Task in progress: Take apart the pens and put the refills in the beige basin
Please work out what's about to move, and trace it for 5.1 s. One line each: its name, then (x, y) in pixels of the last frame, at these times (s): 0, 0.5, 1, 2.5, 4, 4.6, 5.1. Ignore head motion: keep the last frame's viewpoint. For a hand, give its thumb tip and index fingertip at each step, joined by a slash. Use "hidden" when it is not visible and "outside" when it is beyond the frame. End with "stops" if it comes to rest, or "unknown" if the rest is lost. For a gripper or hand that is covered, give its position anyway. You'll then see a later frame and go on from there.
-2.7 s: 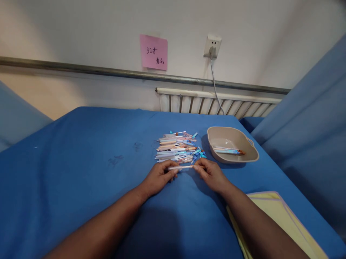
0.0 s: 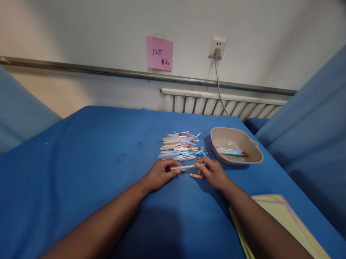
pale pink pen barrel: (178, 168) (179, 168) (179, 168) (179, 169) (190, 149) (231, 148) (230, 156)
pink pen cap: (196, 166) (197, 170) (196, 168) (196, 168) (199, 140) (240, 149) (240, 157)
left hand: (182, 172)/(183, 171) (182, 172)/(183, 171) (182, 172)/(183, 171) (182, 171)/(183, 173) (196, 150)/(194, 150) (232, 152)/(229, 151) (224, 140)/(220, 140)
right hand: (196, 165)/(196, 170) (193, 169)/(198, 175) (194, 169)/(192, 171) (194, 169)/(192, 168) (200, 153)/(195, 153) (192, 168)/(185, 164) (194, 163)/(189, 162)

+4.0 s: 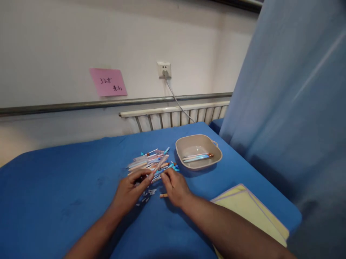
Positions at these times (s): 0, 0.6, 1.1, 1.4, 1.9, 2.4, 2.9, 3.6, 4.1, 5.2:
pale pink pen barrel: (152, 175) (200, 157) (201, 166) stops
pink pen cap: (162, 161) (209, 155) (211, 163) stops
pale blue pen barrel: hidden hidden hidden hidden (142, 194) (143, 204) (135, 195) (128, 196) (130, 200) (129, 193)
thin white pen refill: hidden hidden hidden hidden hidden hidden (157, 177) (156, 181) (157, 179) (164, 177)
left hand: (156, 176)/(157, 174) (200, 161)/(199, 160) (186, 154)/(184, 154) (133, 185)/(134, 185) (137, 204)/(141, 196) (137, 209)/(142, 205) (131, 202)/(134, 199) (126, 200)/(131, 197) (129, 202)/(132, 199) (125, 198)/(127, 195)
right hand: (163, 176)/(161, 177) (160, 194)/(152, 192) (161, 188)/(156, 189) (166, 180)/(165, 183) (167, 183)/(164, 181) (163, 188)/(160, 186) (161, 184)/(160, 184) (156, 185)/(158, 186) (159, 179)/(162, 181) (165, 174)/(167, 175)

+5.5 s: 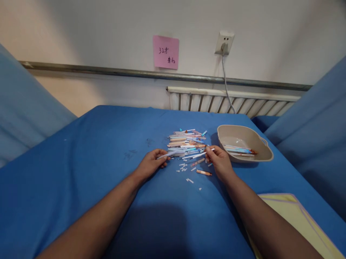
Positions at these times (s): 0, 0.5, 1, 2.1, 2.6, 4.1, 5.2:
pale blue pen barrel: (167, 155) (175, 159) (174, 154) (175, 159) (177, 160) (176, 161) (179, 179)
thin white pen refill: (203, 153) (202, 155) (201, 155) (198, 156) (196, 159) (199, 156) (188, 172)
left hand: (169, 157)/(168, 156) (176, 160)/(177, 159) (175, 157)/(174, 157) (181, 163)/(181, 161) (183, 166)/(180, 166) (176, 159)/(174, 167) (185, 171)/(187, 179)
right hand: (207, 148)/(206, 153) (204, 149)/(204, 154) (204, 150)/(203, 154) (202, 152)/(200, 155) (199, 155)/(198, 158) (204, 154)/(203, 156) (190, 165)/(182, 166)

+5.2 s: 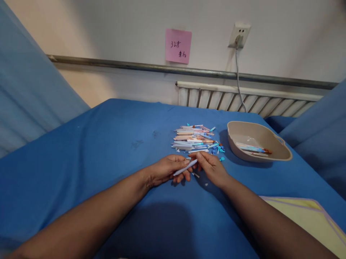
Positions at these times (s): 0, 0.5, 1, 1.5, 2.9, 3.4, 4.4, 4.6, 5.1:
orange pen cap with brown tip: hidden hidden (211, 166) (210, 151) (203, 163) (202, 163) (202, 155) stops
pale blue pen barrel: (184, 169) (185, 169) (184, 157) (183, 156) (185, 166) (185, 165) (186, 160) (188, 165) (188, 169)
thin white pen refill: (193, 163) (196, 161) (191, 147) (191, 148) hidden hidden hidden hidden hidden
left hand: (191, 160)/(192, 170) (192, 163)/(194, 168) (188, 156)/(188, 157) (187, 156)/(186, 157) (193, 168)/(192, 168) (193, 167)/(193, 168) (190, 158)/(190, 161) (193, 164)/(194, 168) (197, 168)/(196, 168)
right hand: (197, 155)/(188, 157) (202, 151)/(191, 153) (210, 162)/(212, 162) (209, 153)/(207, 153) (198, 165)/(198, 167) (197, 165)/(199, 169) (199, 161)/(197, 155) (196, 161)/(195, 160) (187, 160)/(192, 163)

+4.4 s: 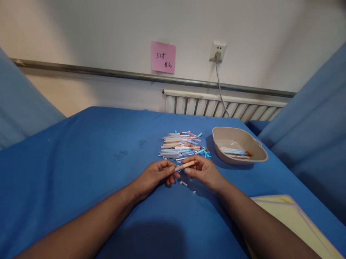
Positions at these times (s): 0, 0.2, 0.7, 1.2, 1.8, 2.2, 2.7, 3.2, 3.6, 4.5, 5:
orange pen cap with brown tip: (188, 165) (188, 165) (187, 164) (185, 160) (184, 162) (185, 163) (186, 166) (187, 168) (188, 172) (187, 167) (188, 164)
pale blue pen barrel: (173, 171) (175, 176) (176, 180) (172, 168) (171, 168) (172, 168) (172, 171) (174, 176) (176, 181) (173, 185) (178, 183)
turquoise pen topper: hidden hidden (210, 162) (203, 161) (195, 160) (195, 161) (195, 162) (196, 162) (200, 163) (194, 158) (196, 152)
left hand: (177, 168)/(178, 171) (180, 175)/(182, 178) (184, 178)/(183, 179) (178, 168)/(177, 170) (176, 169)/(176, 171) (176, 169)/(176, 172) (177, 172)/(176, 173) (180, 177)/(180, 177) (184, 181)/(183, 182) (185, 176)/(184, 178) (189, 169)/(187, 172)
right hand: (185, 170)/(184, 165) (182, 171)/(182, 169) (175, 171)/(179, 173) (211, 165)/(208, 162) (197, 160)/(195, 161) (198, 159)/(195, 161) (195, 162)/(194, 160) (194, 160)/(199, 163) (188, 162)/(193, 167) (195, 152)/(195, 157) (194, 155)/(190, 160)

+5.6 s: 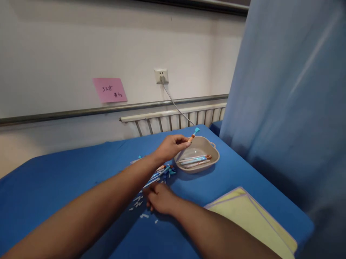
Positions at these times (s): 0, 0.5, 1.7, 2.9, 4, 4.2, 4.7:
orange pen cap with brown tip: (191, 139) (201, 154) (201, 157) (200, 167) stops
pale blue pen barrel: (181, 154) (190, 159) hidden (192, 170) stops
turquoise pen topper: (197, 130) (209, 151) (208, 155) (206, 165) stops
left hand: (192, 144)/(191, 145) (199, 158)/(198, 158) (201, 161)/(198, 158) (121, 197)/(126, 192) (133, 201)/(136, 201) (133, 202)/(137, 203) (136, 204)/(138, 206)
right hand: (142, 190)/(143, 200) (141, 201)/(140, 200) (144, 209)/(134, 203) (153, 196)/(152, 194) (156, 194)/(154, 191) (158, 194)/(157, 192) (156, 196)/(157, 197)

